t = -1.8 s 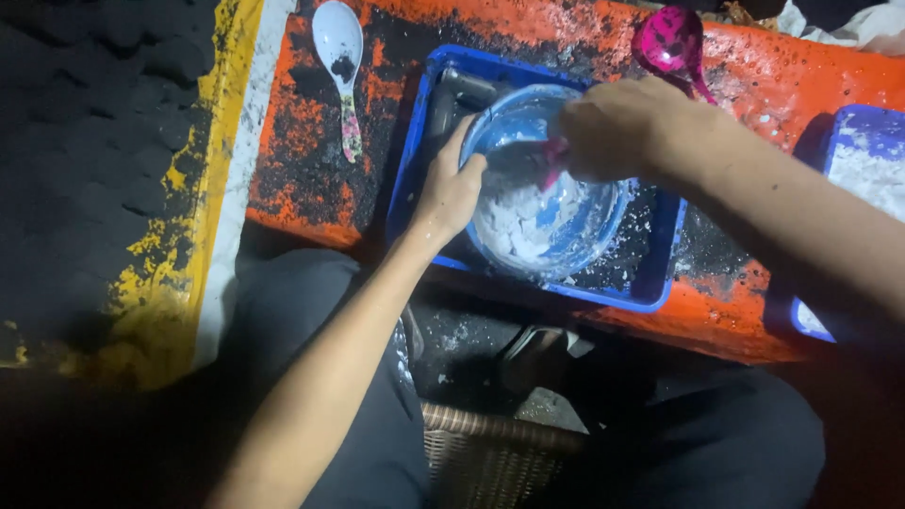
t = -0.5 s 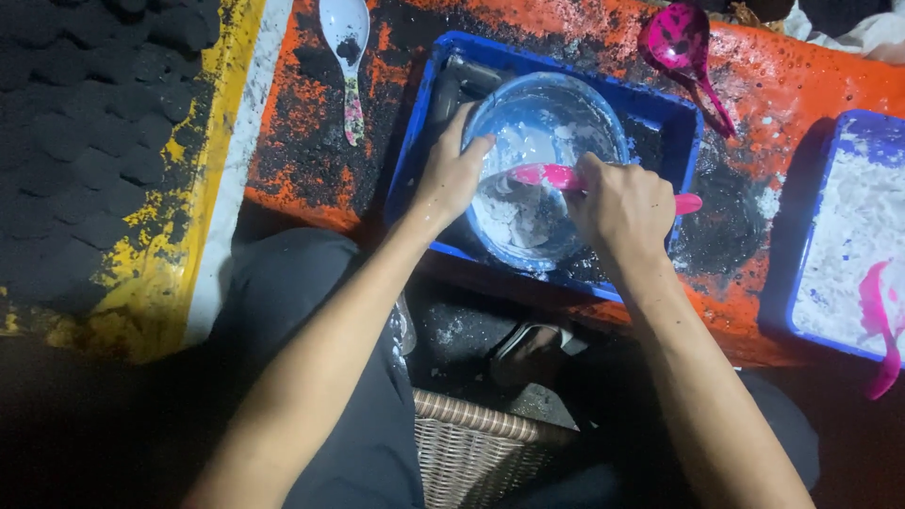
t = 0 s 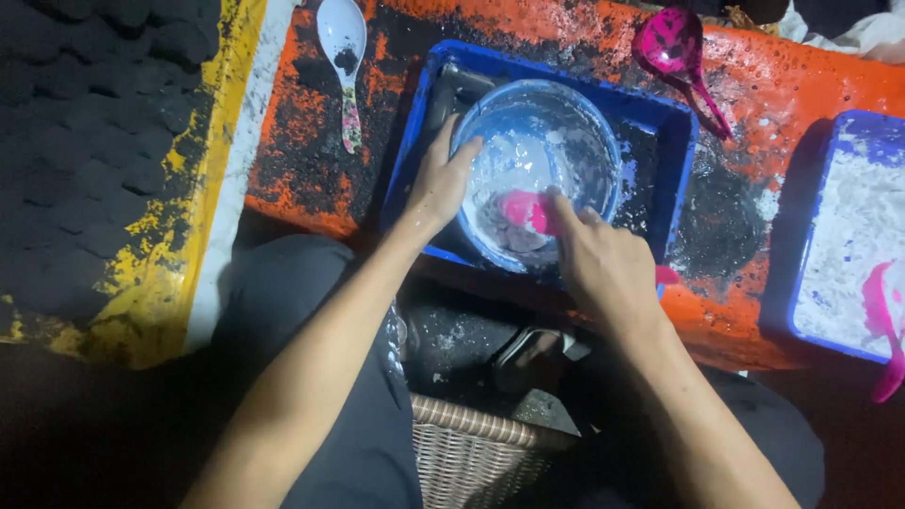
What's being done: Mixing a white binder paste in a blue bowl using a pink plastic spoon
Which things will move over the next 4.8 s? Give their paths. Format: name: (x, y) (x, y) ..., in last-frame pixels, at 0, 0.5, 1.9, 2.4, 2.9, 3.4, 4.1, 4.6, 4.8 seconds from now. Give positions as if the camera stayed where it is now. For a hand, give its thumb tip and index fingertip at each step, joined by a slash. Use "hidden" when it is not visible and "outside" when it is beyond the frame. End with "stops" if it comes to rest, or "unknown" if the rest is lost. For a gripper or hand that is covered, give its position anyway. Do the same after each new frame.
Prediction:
pink plastic mixing spoon: (587, 238) (583, 212) (592, 204) (594, 200) (570, 228) (579, 247) (546, 259) (538, 228) (615, 184)
left hand: (487, 133)/(468, 111) (485, 126)/(463, 106) (478, 124)/(487, 117) (480, 122)/(494, 110) (487, 131)/(485, 109) (488, 134)/(484, 112) (485, 136)/(477, 120) (487, 140)/(476, 119) (492, 136)/(482, 113)
right hand: (564, 242)/(556, 201) (563, 203)/(550, 172) (545, 190)/(556, 191) (561, 167)/(566, 174) (544, 212)/(540, 203) (552, 235)/(547, 214) (523, 246)/(515, 228) (516, 220)/(519, 199) (587, 178)/(594, 140)

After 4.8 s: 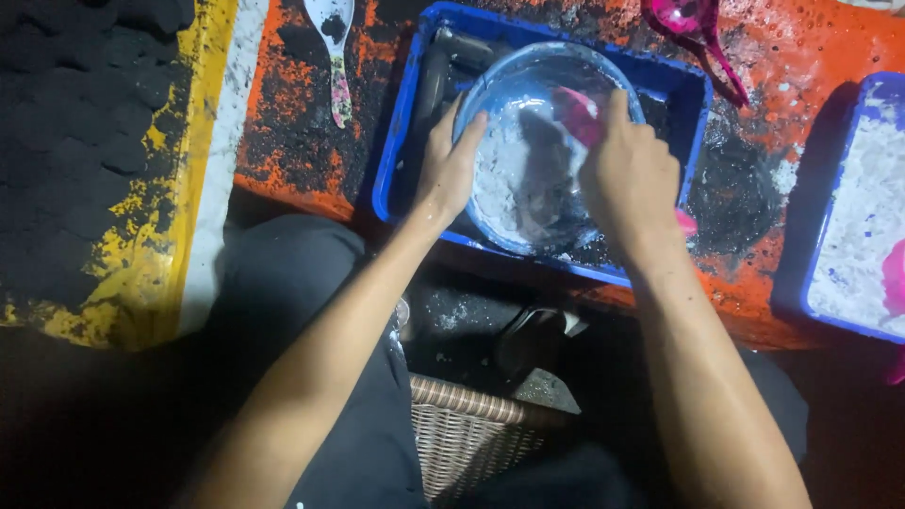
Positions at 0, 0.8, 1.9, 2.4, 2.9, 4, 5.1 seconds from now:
pink plastic mixing spoon: (622, 160) (598, 172) (563, 137) (619, 218) (630, 232) (587, 153) (643, 153)
left hand: (488, 110)/(479, 86) (489, 120)/(483, 93) (484, 118)/(473, 94) (482, 117)/(469, 92) (484, 119)/(468, 96) (483, 110)/(475, 97) (512, 97)/(511, 77)
right hand: (592, 153)/(600, 112) (569, 175)/(569, 159) (535, 167)/(541, 166) (590, 214)/(565, 189) (581, 221)/(565, 206) (562, 138)/(568, 129) (612, 153)/(619, 151)

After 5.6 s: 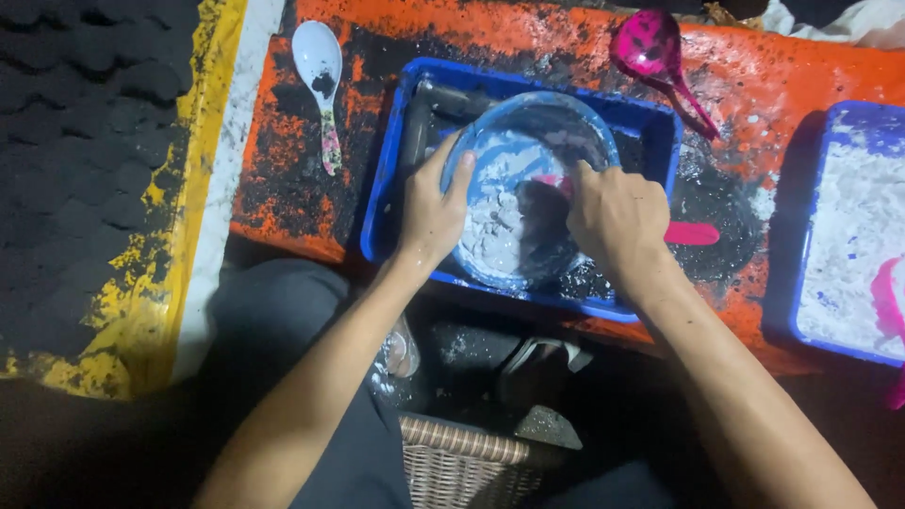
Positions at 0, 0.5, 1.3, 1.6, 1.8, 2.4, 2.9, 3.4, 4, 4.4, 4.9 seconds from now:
round blue bowl: (530, 191) (535, 193) (518, 184) (515, 184) (517, 182) (511, 185) (519, 182) (513, 188) (510, 190) (522, 187) (525, 185)
pink plastic mixing spoon: (622, 209) (608, 226) (579, 240) (582, 239) (584, 235) (572, 212) (582, 270) (595, 250) (532, 250) (575, 202) (542, 156)
left hand: (470, 151)/(475, 133) (473, 145)/(469, 128) (455, 141)/(441, 127) (456, 144)/(441, 131) (458, 145)/(443, 130) (455, 149)/(441, 137) (458, 147)/(442, 135) (453, 150)/(435, 138) (449, 160)/(433, 149) (462, 140)/(454, 127) (475, 130)/(477, 115)
right hand: (589, 198)/(579, 175) (567, 231)/(567, 234) (547, 253)/(552, 224) (560, 255)/(559, 242) (568, 250)/(567, 246) (581, 230)/(558, 192) (573, 293)/(545, 252) (582, 253)/(567, 229) (516, 238)/(500, 215) (557, 204)/(544, 191) (506, 158)/(499, 168)

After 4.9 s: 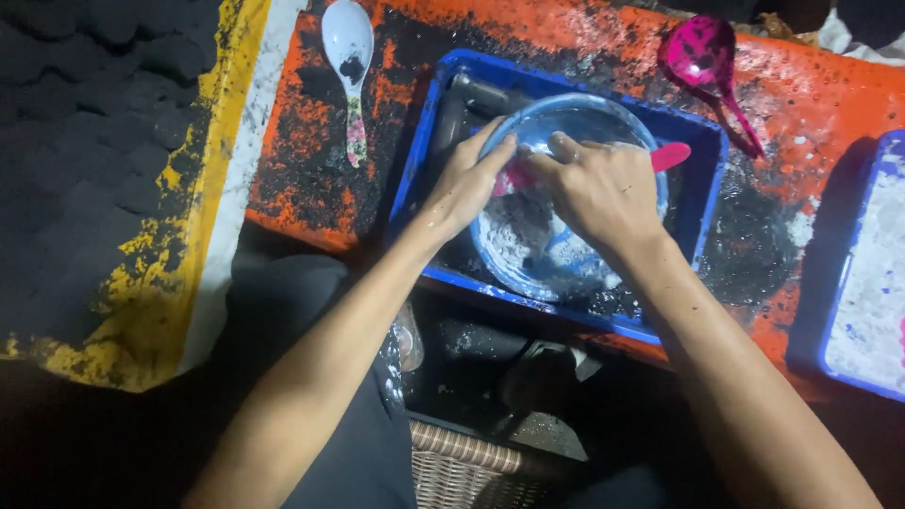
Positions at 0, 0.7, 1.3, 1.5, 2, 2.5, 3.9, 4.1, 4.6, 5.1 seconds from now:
round blue bowl: (567, 197) (580, 222) (598, 222) (595, 218) (580, 197) (578, 196) (574, 175) (576, 173) (578, 175) (568, 174)
pink plastic mixing spoon: (591, 168) (577, 190) (617, 231) (635, 236) (671, 194) (608, 223) (677, 198) (667, 203) (681, 200) (633, 256)
left hand: (522, 135)/(521, 117) (537, 151)/(536, 133) (554, 153)/(552, 134) (551, 151)/(554, 133) (544, 135)/(549, 110) (522, 136)/(532, 117) (510, 130)/(515, 108) (513, 130)/(518, 107) (519, 130)/(523, 106) (501, 133)/(508, 112)
right hand: (551, 168)/(542, 176) (551, 221)/(560, 213) (582, 243)/(570, 239) (601, 243)/(590, 243) (626, 168)/(649, 143) (582, 213)/(592, 226) (590, 172)/(646, 190) (635, 180)/(635, 180) (604, 179)/(643, 186) (606, 219)/(611, 235)

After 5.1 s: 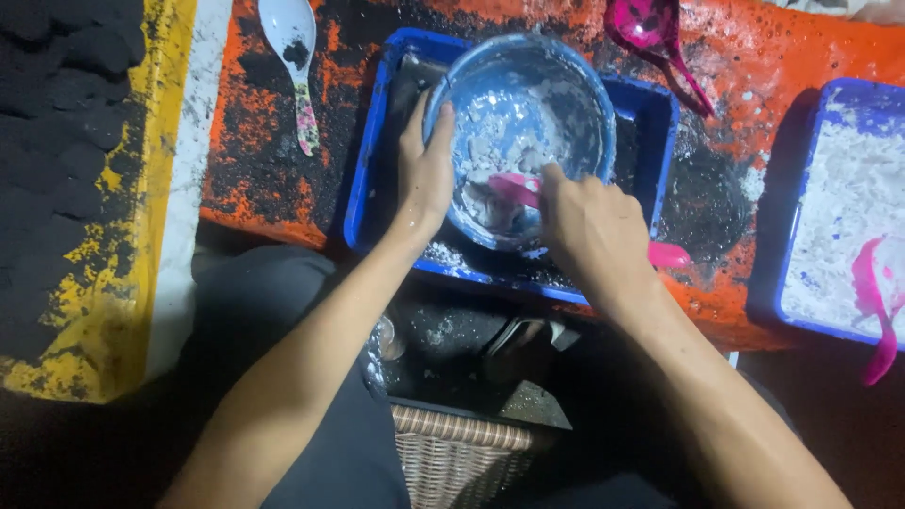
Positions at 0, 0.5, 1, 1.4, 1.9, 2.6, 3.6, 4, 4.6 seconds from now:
round blue bowl: (519, 143) (510, 143) (526, 145) (518, 147) (521, 146) (497, 180) (522, 217) stops
pink plastic mixing spoon: (587, 219) (547, 250) (556, 229) (551, 248) (590, 155) (689, 215) (626, 243) (628, 241) (620, 236)
left hand: (446, 105)/(455, 84) (438, 114)/(439, 93) (453, 113)/(445, 89) (444, 115)/(449, 92) (458, 103)/(436, 91) (421, 161)/(396, 141) (453, 191)/(425, 166) stops
right hand: (558, 185)/(565, 201) (527, 220)/(522, 203) (531, 199)/(524, 214) (528, 218)/(525, 215) (577, 173)/(581, 139) (680, 234)/(672, 194) (558, 229)/(596, 234) (573, 222)/(600, 232) (559, 207)/(594, 230)

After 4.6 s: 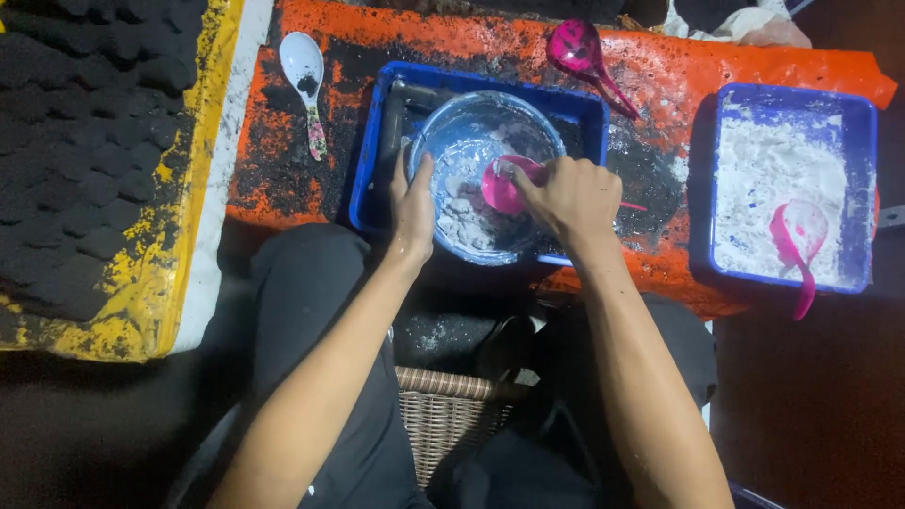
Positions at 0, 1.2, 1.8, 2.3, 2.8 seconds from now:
right hand: (510, 169)/(542, 193) (514, 175)/(531, 182) (519, 173)/(525, 168) (498, 173)/(530, 186) (529, 182)/(536, 156)

